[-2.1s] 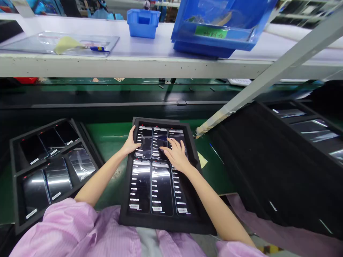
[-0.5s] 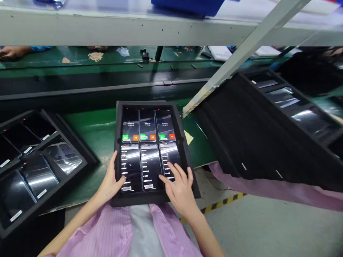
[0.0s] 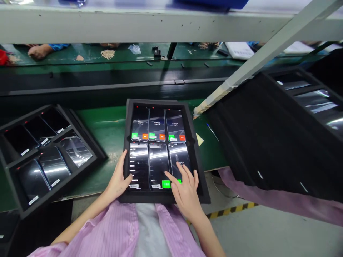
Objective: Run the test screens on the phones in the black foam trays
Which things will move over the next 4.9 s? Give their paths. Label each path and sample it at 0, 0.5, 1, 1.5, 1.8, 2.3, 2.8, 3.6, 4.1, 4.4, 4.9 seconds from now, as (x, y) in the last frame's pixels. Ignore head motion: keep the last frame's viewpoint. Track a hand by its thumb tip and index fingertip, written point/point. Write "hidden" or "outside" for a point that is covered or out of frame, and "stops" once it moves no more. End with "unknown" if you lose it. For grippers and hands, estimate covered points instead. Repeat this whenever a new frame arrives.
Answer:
left hand: (130, 173)/(126, 150) (131, 172)/(124, 150) (134, 168)/(129, 148) (139, 143)/(134, 135) (136, 143)/(132, 133) (129, 179)/(135, 155) (133, 168)/(131, 152) (137, 140)/(134, 131) (134, 153)/(131, 138) (132, 174)/(124, 152) (133, 176)/(125, 152)
right hand: (174, 183)/(164, 173) (176, 182)/(167, 172) (176, 176)/(167, 167) (157, 140)/(155, 135) (174, 140)/(173, 138) (184, 180)/(187, 164) (156, 188)/(154, 185) (169, 137)/(167, 133) (188, 147)/(184, 139) (188, 170)/(193, 157) (179, 176)/(182, 160)

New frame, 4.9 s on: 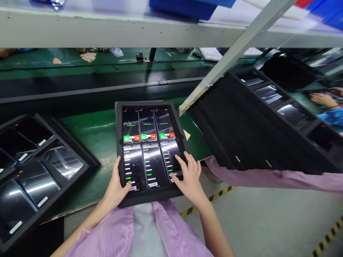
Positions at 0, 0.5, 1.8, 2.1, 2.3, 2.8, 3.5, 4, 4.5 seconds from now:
left hand: (129, 179)/(118, 156) (130, 179)/(118, 155) (129, 152)/(120, 138) (128, 183)/(120, 157) (128, 183)/(120, 155) (129, 180)/(118, 156) (123, 179)/(111, 160) (87, 172)/(77, 162) (81, 177)/(75, 171)
right hand: (173, 172)/(174, 157) (161, 173)/(160, 160) (170, 148)/(170, 140) (176, 173)/(177, 158) (174, 174)/(175, 159) (156, 177)/(157, 160) (158, 173)/(161, 159) (156, 177)/(159, 160) (166, 168)/(173, 156)

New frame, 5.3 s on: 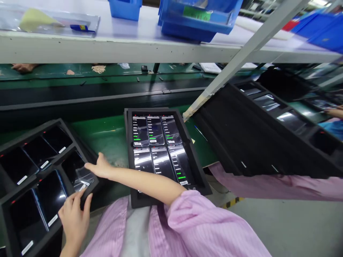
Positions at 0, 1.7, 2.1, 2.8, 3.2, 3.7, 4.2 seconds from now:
black foam tray with six phones: (44, 173) (165, 144) stops
left hand: (90, 194)/(88, 187) (133, 174)/(132, 178) (155, 129)/(152, 120) (153, 121)/(148, 111) (150, 118)/(147, 110) (152, 119)/(149, 112) (151, 122)/(149, 113)

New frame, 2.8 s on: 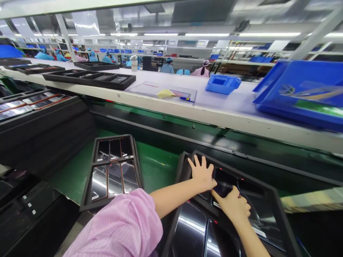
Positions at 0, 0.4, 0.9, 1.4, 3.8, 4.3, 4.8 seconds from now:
right hand: (212, 185)/(234, 186) (212, 185)/(238, 185) (219, 185)/(240, 186) (240, 201)/(269, 203) unknown

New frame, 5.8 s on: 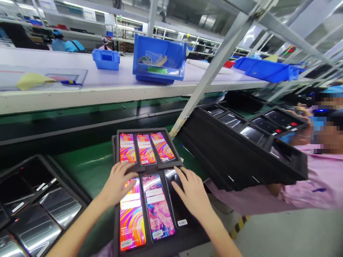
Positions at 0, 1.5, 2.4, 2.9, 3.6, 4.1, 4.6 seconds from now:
left hand: (133, 179)/(137, 176) (120, 158)/(121, 152) (122, 157)/(116, 144) (125, 184)/(117, 163) (124, 227)/(119, 188) (124, 198)/(124, 182) (134, 164)/(134, 156)
right hand: (173, 180)/(174, 168) (182, 195)/(176, 203) (162, 153)/(155, 155) (183, 169)/(172, 170) (181, 226)/(164, 221) (171, 209)/(157, 204) (158, 155)/(151, 159)

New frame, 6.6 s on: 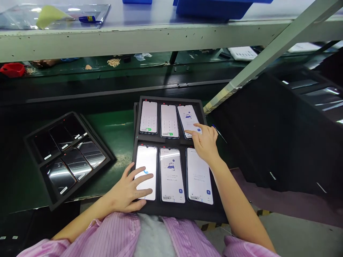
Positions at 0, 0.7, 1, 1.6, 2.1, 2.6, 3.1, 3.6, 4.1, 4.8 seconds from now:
left hand: (143, 199)/(151, 194) (143, 176)/(153, 170) (142, 132)/(145, 126) (140, 129)/(140, 121) (144, 133)/(150, 131) (143, 136)/(147, 131) (141, 154)/(140, 142) (135, 144)/(141, 140) (143, 132)/(144, 128) (144, 132)/(144, 127)
right hand: (195, 133)/(184, 133) (193, 133)/(183, 134) (208, 131)/(196, 132) (210, 131)/(199, 130) (200, 135)/(188, 135) (201, 142)/(188, 142) (205, 201)/(187, 193) (232, 186)/(214, 174) (168, 122)/(159, 127) (161, 123)/(155, 128)

